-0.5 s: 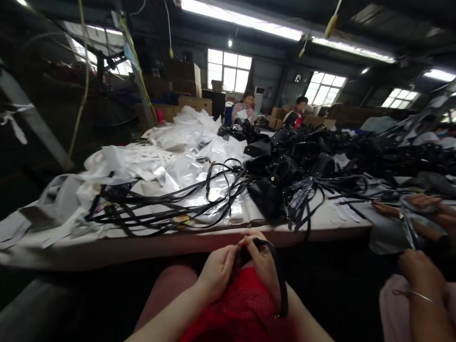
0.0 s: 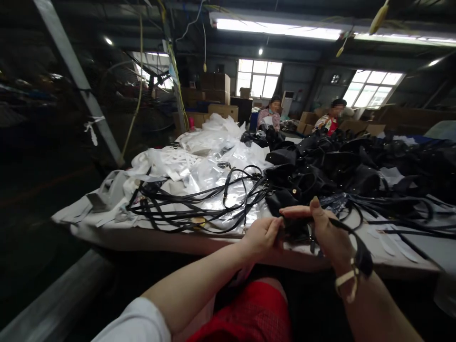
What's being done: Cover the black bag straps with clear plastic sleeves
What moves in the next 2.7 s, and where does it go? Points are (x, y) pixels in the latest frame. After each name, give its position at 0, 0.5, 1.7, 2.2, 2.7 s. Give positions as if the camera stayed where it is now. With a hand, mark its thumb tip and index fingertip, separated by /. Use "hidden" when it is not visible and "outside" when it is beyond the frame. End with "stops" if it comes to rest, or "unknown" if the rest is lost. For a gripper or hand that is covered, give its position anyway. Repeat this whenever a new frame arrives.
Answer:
black strap with gold clasps: (335, 224) (300, 198) (201, 248) (190, 266) (178, 283)
clear plastic sleeve: (281, 236) (249, 254) (201, 248) (190, 266) (178, 283)
left hand: (283, 219)/(283, 237) (283, 194)/(289, 215) (164, 154)/(172, 170) unknown
right hand: (310, 202)/(288, 218) (311, 164)/(286, 180) unknown

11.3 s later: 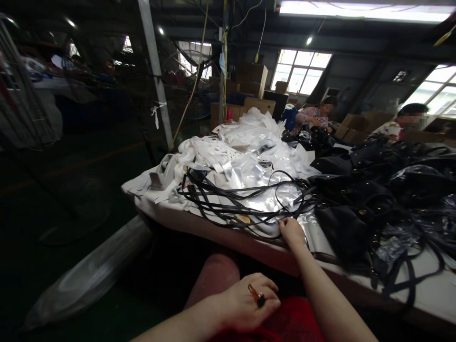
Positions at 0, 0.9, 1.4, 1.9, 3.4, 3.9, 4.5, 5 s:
black strap with gold clasps: (262, 302) (251, 256) (251, 239) (252, 248) (247, 233) (254, 263) (261, 287) (253, 277)
clear plastic sleeve: (286, 219) (285, 263) (283, 275) (264, 285) (265, 266) (269, 290) (284, 318) (288, 297)
left hand: (280, 302)/(287, 309) (267, 252)/(283, 265) (267, 236)/(273, 246) (273, 250)/(281, 263) (264, 235)/(279, 241) (276, 268)/(290, 273) (285, 306)/(296, 325) (275, 275)/(284, 287)
right hand: (279, 221)/(283, 225) (278, 259)/(281, 270) outside outside (271, 289)/(268, 287) (296, 258)/(278, 269) (288, 259)/(287, 249) (299, 302)/(290, 277)

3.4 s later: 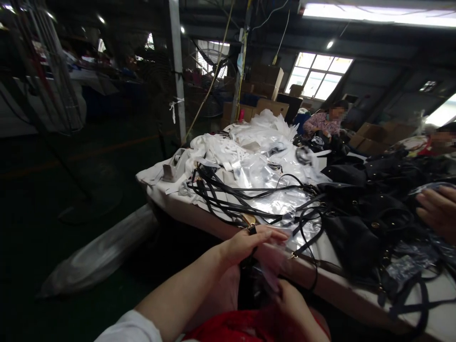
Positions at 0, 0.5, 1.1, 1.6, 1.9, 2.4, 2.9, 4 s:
black strap with gold clasps: (253, 232) (260, 261) (264, 285) (258, 275) (259, 272) (257, 265) (263, 278) (261, 272)
clear plastic sleeve: (269, 266) (272, 289) (286, 318) (291, 299) (287, 292) (279, 290) (290, 288) (278, 294)
left hand: (273, 233)/(288, 242) (282, 267)/(295, 275) (289, 306)/(297, 327) (280, 275)/(287, 289) (282, 278)/(288, 290) (277, 269)/(283, 280) (284, 284)/(288, 294) (282, 276)/(284, 288)
right hand: (272, 290)/(269, 288) (303, 261)/(282, 270) (294, 261)/(293, 252) (301, 305)/(293, 280) (295, 300)/(291, 281) (302, 294)/(292, 283) (299, 283)/(295, 281) (275, 313)/(281, 263)

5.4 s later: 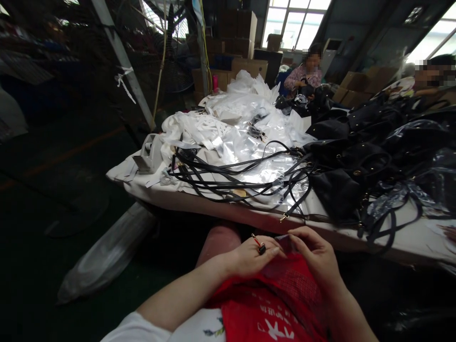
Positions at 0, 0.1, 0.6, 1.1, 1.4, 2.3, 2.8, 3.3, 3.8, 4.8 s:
black strap with gold clasps: (261, 250) (262, 252) (252, 250) (229, 239) (233, 232) (248, 243) (257, 249) (260, 253) (255, 234) (329, 257)
clear plastic sleeve: (284, 245) (284, 249) (270, 252) (247, 239) (250, 238) (275, 251) (282, 247) (283, 248) (267, 251) (285, 248)
left hand: (282, 251)/(290, 261) (281, 252)/(287, 265) (270, 248)/(281, 259) (243, 230)/(253, 242) (250, 226)/(258, 237) unknown
right hand: (291, 239)/(290, 242) (292, 242)/(292, 247) (270, 226)/(275, 235) (237, 194)/(235, 189) (258, 223)/(253, 212) (272, 238)/(283, 243) (285, 243)/(290, 249) (277, 244)/(288, 252) (276, 255)/(257, 282) (294, 243)/(290, 231)

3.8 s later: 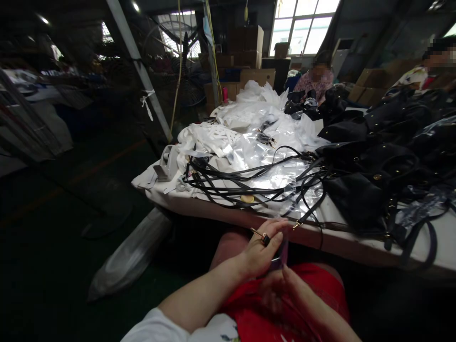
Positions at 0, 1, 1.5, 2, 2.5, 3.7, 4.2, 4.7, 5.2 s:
black strap with gold clasps: (265, 240) (345, 268) (338, 265) (341, 266) (330, 266) (317, 257) (305, 248) (308, 244) (321, 248)
clear plastic sleeve: (278, 258) (297, 256) (299, 268) (300, 264) (300, 275) (305, 271) (295, 259) (292, 250) (289, 253)
left hand: (283, 236)/(291, 227) (288, 270)/(298, 264) (288, 271)/(295, 267) (288, 269)/(288, 234) (295, 269)/(286, 267) (295, 261)/(296, 271) (291, 239)/(289, 257) (293, 237)/(288, 254) (290, 241)/(285, 262)
right hand: (286, 262)/(268, 290) (306, 250)/(301, 239) (297, 250)/(299, 250) (307, 254)/(311, 261) (326, 247)/(312, 249) (326, 234)/(291, 237) (301, 232)/(284, 229) (317, 232)/(298, 219) (356, 227)/(322, 216)

